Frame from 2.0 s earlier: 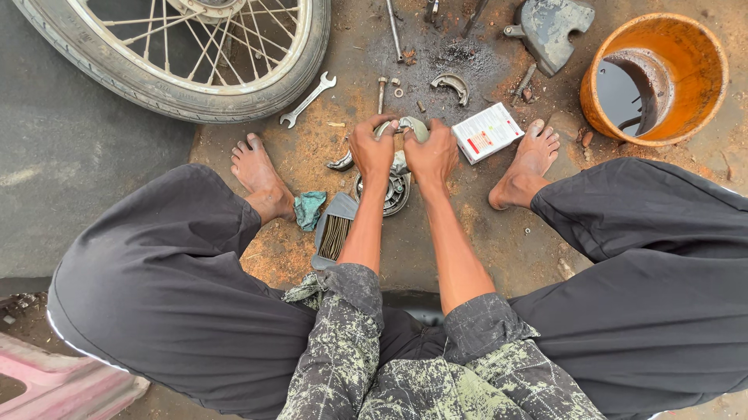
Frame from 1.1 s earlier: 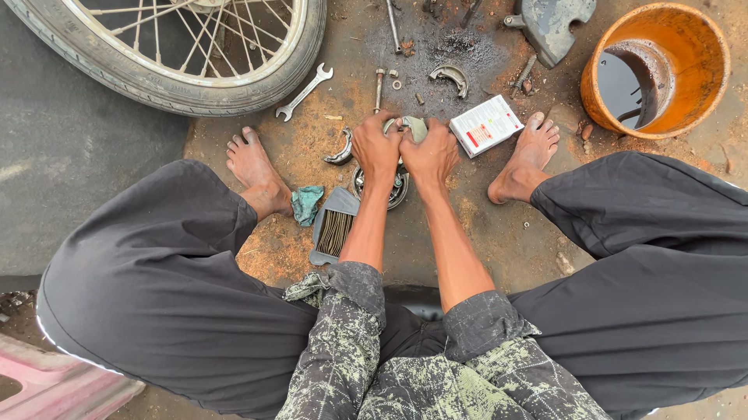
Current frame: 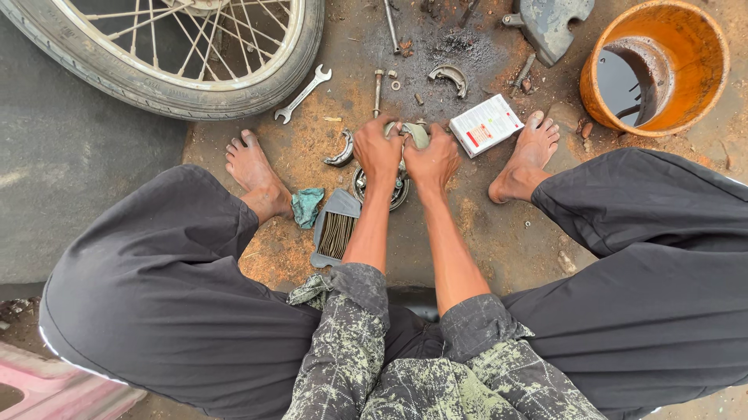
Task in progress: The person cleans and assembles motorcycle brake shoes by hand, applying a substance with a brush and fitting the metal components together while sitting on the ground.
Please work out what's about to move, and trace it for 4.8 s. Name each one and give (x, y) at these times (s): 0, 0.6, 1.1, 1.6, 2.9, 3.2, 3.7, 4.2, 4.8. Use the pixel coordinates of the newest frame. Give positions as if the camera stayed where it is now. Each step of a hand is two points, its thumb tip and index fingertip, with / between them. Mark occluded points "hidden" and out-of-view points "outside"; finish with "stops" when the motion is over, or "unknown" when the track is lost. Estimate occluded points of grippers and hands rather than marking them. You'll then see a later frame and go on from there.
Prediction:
silver brake shoe pair with springs: (407, 133) (404, 130) (409, 128) (410, 129) (404, 135) (398, 134) (400, 126) (410, 118) (406, 111)
left hand: (395, 127)/(393, 119) (394, 118)/(391, 111) (400, 119)/(396, 108) (399, 121)/(393, 113) (397, 112)/(394, 103) (391, 111)/(387, 102) (394, 102)/(388, 95) (406, 91)/(400, 84) (398, 80)/(391, 74)
right hand: (409, 137)/(424, 139) (409, 132)/(421, 126) (410, 129)/(427, 132) (411, 128)/(428, 124) (418, 123)/(417, 116) (444, 112)/(444, 114) (415, 127)/(425, 115) (416, 137)/(413, 118) (421, 123)/(408, 115)

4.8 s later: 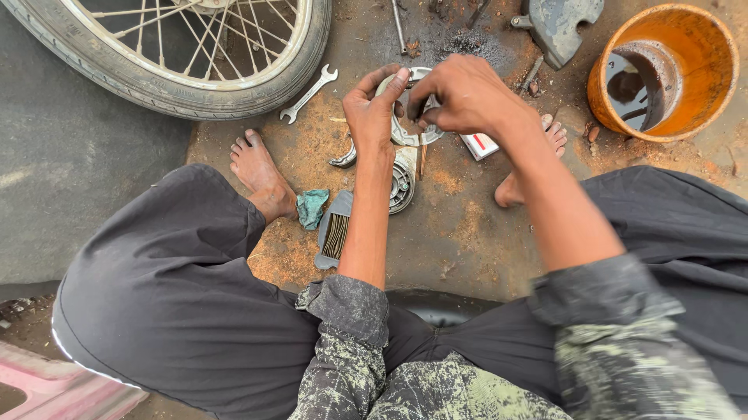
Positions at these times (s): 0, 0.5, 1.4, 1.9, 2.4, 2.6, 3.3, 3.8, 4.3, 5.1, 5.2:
silver brake shoe pair with springs: (413, 106) (430, 99) (424, 96) (422, 50) (426, 52) (429, 51) (427, 51) (424, 55) (426, 56) (433, 58) (435, 60)
left hand: (405, 74)/(398, 68) (420, 66)/(413, 55) (408, 67)/(398, 53) (414, 71)/(398, 56) (430, 86)/(406, 47) (433, 86)/(410, 55) (433, 89)/(409, 56) (428, 91)/(407, 63) (430, 95)/(410, 65) (439, 93)/(417, 73) (443, 95)/(420, 75)
right hand: (428, 118)/(415, 110) (447, 128)/(433, 128) (463, 89)/(462, 71) (459, 74)/(453, 46) (463, 79)/(458, 51) (465, 78)/(464, 45) (460, 75)/(458, 45) (459, 79)/(461, 58) (458, 85)/(456, 52) (462, 89)/(467, 62) (467, 92)/(467, 60)

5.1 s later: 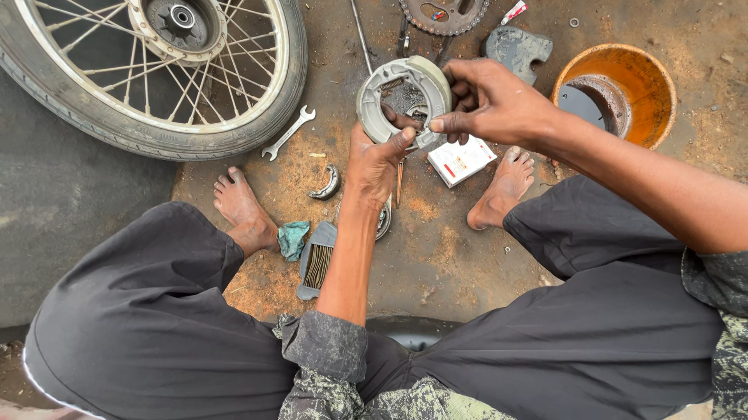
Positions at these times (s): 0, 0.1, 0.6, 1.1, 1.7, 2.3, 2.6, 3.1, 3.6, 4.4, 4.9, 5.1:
silver brake shoe pair with springs: (404, 103) (406, 104) (413, 100) (412, 103) (419, 101) (420, 99) (420, 102) (416, 106) (414, 105) (419, 111) (427, 114) (427, 114)
left hand: (411, 132)/(392, 115) (415, 134)/(394, 117) (425, 130)/(408, 114) (422, 128)/(409, 121) (434, 130)/(413, 113) (440, 125)/(414, 106) (438, 130)/(424, 118) (429, 134)/(419, 119) (425, 135)/(406, 110) (430, 140)/(409, 125) (439, 140)/(429, 133) (439, 141)/(431, 134)
right hand: (430, 129)/(434, 105) (434, 131)/(434, 104) (443, 123)/(442, 101) (442, 121)/(438, 102) (449, 126)/(450, 101) (451, 113)/(455, 95) (450, 116)/(450, 103) (448, 119)/(445, 103) (442, 120)/(440, 102) (442, 130)/(444, 102) (448, 135)/(445, 108) (448, 132)/(442, 105)

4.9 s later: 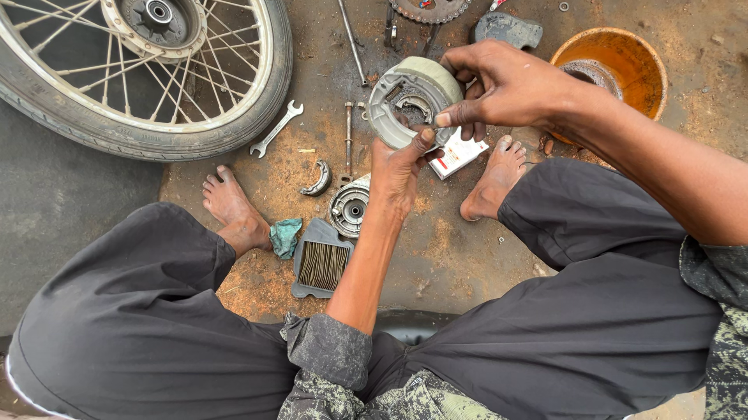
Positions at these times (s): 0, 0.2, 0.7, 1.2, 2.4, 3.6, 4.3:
silver brake shoe pair with springs: (415, 104) (415, 104) (413, 99) (409, 99) (357, 166) (412, 167) (396, 178)
left hand: (429, 130)/(418, 123) (429, 131)/(421, 123) (431, 120)/(418, 113) (366, 102)/(382, 89) (334, 151)/(337, 154) (349, 200)/(339, 197) (355, 189)/(345, 183)
right hand: (437, 125)/(433, 96) (437, 121)/(430, 93) (439, 117)/(436, 98) (422, 123)/(413, 83) (366, 162)/(366, 150) (429, 167)/(426, 168) (411, 173)/(410, 172)

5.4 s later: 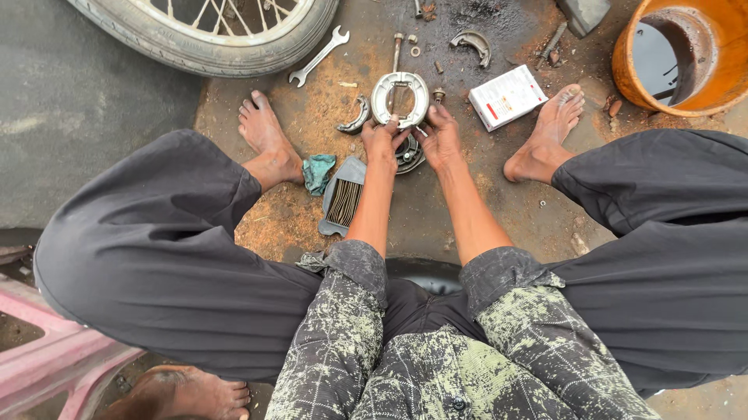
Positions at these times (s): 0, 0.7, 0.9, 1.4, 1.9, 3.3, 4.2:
silver brake shoe pair with springs: (400, 100) (398, 135) (394, 134) (390, 141) (389, 145) (378, 143) (380, 145)
left hand: (395, 117)/(385, 111) (369, 117)/(378, 116) (366, 117)/(380, 121) (363, 123)/(368, 130) (366, 121)/(367, 128) (356, 125)/(358, 134) (350, 133)/(358, 137)
right hand: (432, 103)/(424, 98) (417, 91)/(402, 112) (417, 95)/(394, 119) (390, 106)/(389, 122) (382, 112)/(385, 125) (368, 112)/(373, 121) (378, 109)/(381, 116)

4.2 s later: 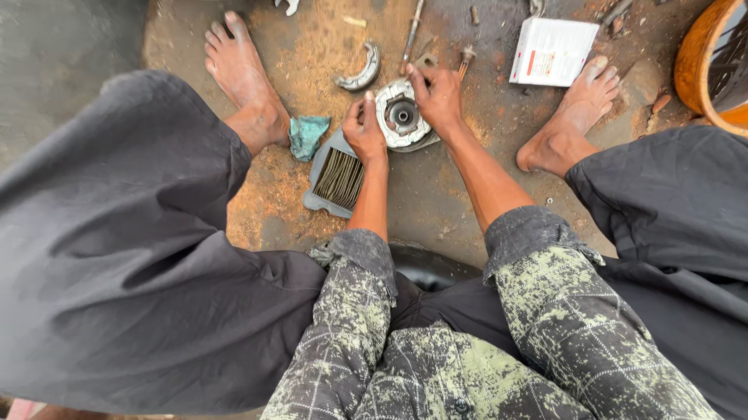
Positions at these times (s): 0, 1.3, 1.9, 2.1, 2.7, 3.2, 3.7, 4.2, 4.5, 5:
silver brake shoe pair with springs: (403, 113) (399, 121) (403, 123) (402, 126) (407, 121) (427, 113) (452, 97) (452, 88) (436, 66) (433, 65)
round metal brake backing plate: (406, 118) (403, 122) (407, 126) (406, 128) (407, 118) (420, 102) (440, 89) (443, 66) (429, 43) (426, 40)
left hand: (368, 92)/(376, 97) (370, 97)/(370, 95) (372, 97)/(368, 97) (372, 97)/(367, 98) (378, 84)/(379, 84) (394, 63)/(392, 76) (431, 49)/(431, 63) (411, 60)/(408, 53) (371, 53)/(382, 52) (356, 49)/(371, 50)
right hand: (409, 68)/(409, 76) (404, 74)/(409, 79) (400, 73)/(410, 75) (398, 74)/(410, 84) (419, 79)/(424, 86) (450, 68)/(453, 79) (477, 48)/(473, 58) (514, 21)/(490, 53) (471, 11)/(476, 28) (459, 37)/(488, 14)

